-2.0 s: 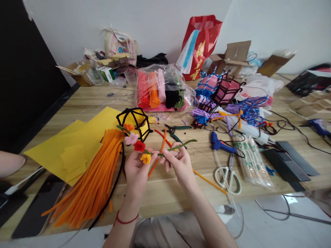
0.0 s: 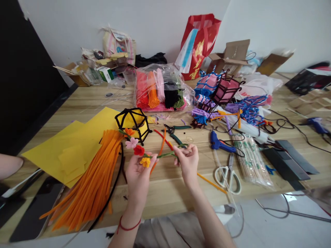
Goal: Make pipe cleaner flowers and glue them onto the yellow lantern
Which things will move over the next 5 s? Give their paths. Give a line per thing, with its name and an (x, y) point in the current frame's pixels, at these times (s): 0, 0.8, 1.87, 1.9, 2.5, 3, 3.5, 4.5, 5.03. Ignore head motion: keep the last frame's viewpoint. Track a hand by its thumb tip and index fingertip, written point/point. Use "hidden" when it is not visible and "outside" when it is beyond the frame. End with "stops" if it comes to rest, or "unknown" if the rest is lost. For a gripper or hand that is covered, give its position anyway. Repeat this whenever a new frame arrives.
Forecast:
green pipe cleaner stem with colorful flowers: (145, 161) (142, 159) (136, 156) (136, 156) (134, 154) (137, 147) (137, 150) (136, 144) (138, 150)
left hand: (159, 157)/(149, 156) (154, 154)/(148, 155) (152, 151)/(152, 155) (152, 151)/(152, 155) (151, 147)/(149, 150) (152, 146)/(149, 148) (153, 147)/(149, 149) (151, 143)/(147, 149) (153, 147)/(146, 150)
right hand: (175, 146)/(186, 151) (173, 155)/(169, 153) (167, 168)/(157, 160) (167, 167)/(157, 159) (163, 158)/(157, 155) (161, 159)/(161, 155) (165, 148)/(168, 155) (166, 159)/(161, 159) (171, 147)/(173, 151)

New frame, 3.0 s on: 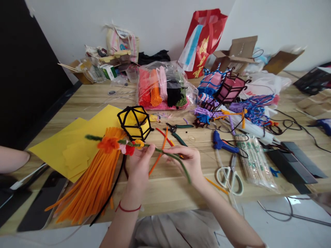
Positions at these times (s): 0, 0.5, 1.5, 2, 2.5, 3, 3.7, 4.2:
green pipe cleaner stem with colorful flowers: (139, 145) (138, 147) (137, 142) (139, 148) (144, 159) (134, 147) (140, 151) (142, 150)
left hand: (154, 144)/(150, 146) (154, 145)/(150, 147) (152, 142)/(148, 147) (154, 146)/(148, 148) (160, 153)/(154, 156) (148, 144)/(144, 150) unknown
right hand: (162, 158)/(163, 153) (167, 146)/(170, 154) (167, 157)/(162, 157) (173, 146)/(175, 150) (172, 147)/(172, 148) (168, 161)/(167, 160) (178, 145)/(176, 152) (179, 152)/(182, 161)

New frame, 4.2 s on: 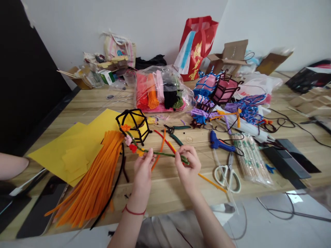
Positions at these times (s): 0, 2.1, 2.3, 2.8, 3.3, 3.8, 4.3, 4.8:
green pipe cleaner stem with colorful flowers: (140, 152) (135, 153) (140, 154) (140, 157) (136, 153) (133, 157) (131, 157) (124, 163)
right hand: (176, 151)/(179, 161) (176, 170)/(166, 168) (181, 155)/(181, 157) (178, 152)/(176, 152) (179, 161)/(173, 165) (174, 194)/(168, 193) (175, 174)/(166, 175) (176, 157)/(174, 160)

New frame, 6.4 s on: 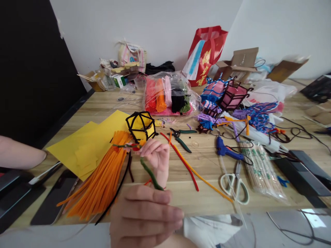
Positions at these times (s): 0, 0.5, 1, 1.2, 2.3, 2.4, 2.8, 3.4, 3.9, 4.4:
green pipe cleaner stem with colorful flowers: hidden (149, 146) (164, 153) (172, 149) (180, 163) (181, 166) (173, 173) (159, 170) (155, 162) (152, 167)
yellow lantern with black frame: (142, 128) (142, 128) (142, 128) (142, 128) (155, 135) stops

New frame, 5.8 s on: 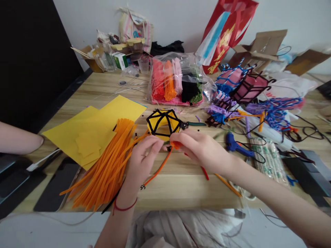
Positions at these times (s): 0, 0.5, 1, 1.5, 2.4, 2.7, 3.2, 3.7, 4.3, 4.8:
green pipe cleaner stem with colorful flowers: (181, 146) (177, 178) (191, 154) (183, 160) (183, 162) (184, 160) (181, 147) stops
left hand: (163, 141)/(166, 150) (157, 143)/(158, 152) (154, 140)/(155, 138) (156, 135)/(158, 134) (160, 139)/(161, 137) (158, 140)/(161, 135) (157, 137)/(158, 136) (158, 134)/(160, 134) (161, 136)/(162, 136) (161, 136)/(161, 137)
right hand: (179, 143)/(169, 145) (166, 153)/(166, 143) (173, 136)/(169, 132) (172, 137)/(165, 132) (171, 141)/(163, 137) (171, 139)/(161, 138) (168, 138)/(160, 135) (168, 142)/(160, 139) (170, 141)/(162, 138) (172, 148)/(164, 145)

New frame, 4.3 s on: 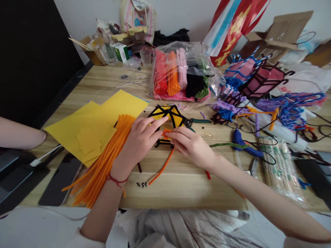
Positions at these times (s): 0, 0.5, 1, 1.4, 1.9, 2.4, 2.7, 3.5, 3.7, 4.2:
green pipe cleaner stem with colorful flowers: (186, 145) (186, 144) (186, 146) (183, 145) (183, 141) stops
left hand: (162, 134)/(164, 134) (163, 134)/(163, 135) (161, 135)/(163, 132) (161, 136)/(163, 132) (161, 134)/(161, 134) (157, 132)/(161, 135) (161, 133)/(163, 132) (161, 136)/(165, 130) (161, 134)/(165, 131) (159, 137)/(156, 125)
right hand: (173, 140)/(164, 137) (175, 147)/(166, 144) (175, 141)/(168, 135) (168, 137)/(166, 132) (166, 134)/(165, 133) (167, 135)/(164, 134) (167, 133)/(165, 131) (166, 134)/(164, 132) (166, 134)/(163, 133) (172, 137)/(172, 129)

